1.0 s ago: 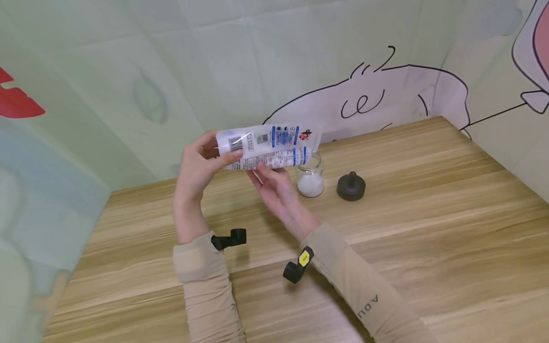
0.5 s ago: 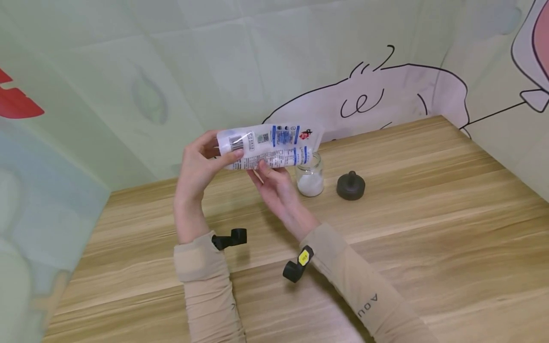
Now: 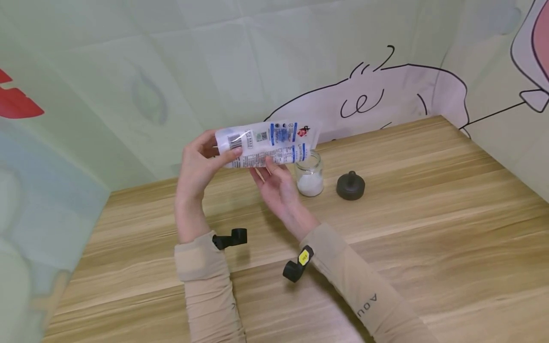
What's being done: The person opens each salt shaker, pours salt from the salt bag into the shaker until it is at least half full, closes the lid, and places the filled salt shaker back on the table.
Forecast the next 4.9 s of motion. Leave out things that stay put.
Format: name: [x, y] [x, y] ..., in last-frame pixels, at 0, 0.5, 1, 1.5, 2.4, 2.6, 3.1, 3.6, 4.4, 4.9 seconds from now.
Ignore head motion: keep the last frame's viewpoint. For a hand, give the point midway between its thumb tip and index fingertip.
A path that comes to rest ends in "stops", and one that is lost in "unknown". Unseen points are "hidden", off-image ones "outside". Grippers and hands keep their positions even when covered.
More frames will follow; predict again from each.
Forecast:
right hand: [257, 151] [260, 150] [260, 149] [260, 149] [267, 146] [267, 146] [268, 146] [268, 146] [264, 147] [264, 148]

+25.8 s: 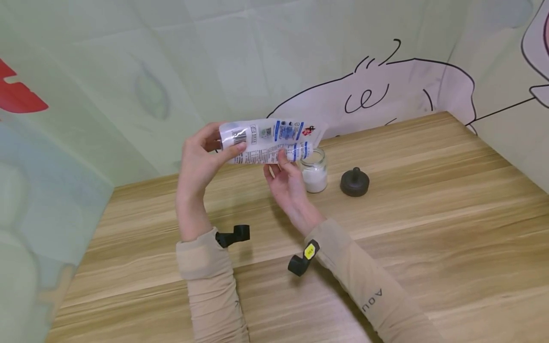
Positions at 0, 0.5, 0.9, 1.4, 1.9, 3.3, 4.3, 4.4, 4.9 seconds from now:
right hand: [272, 146] [272, 146] [272, 145] [262, 148] [258, 148] [261, 148] [264, 147] [264, 146] [271, 144]

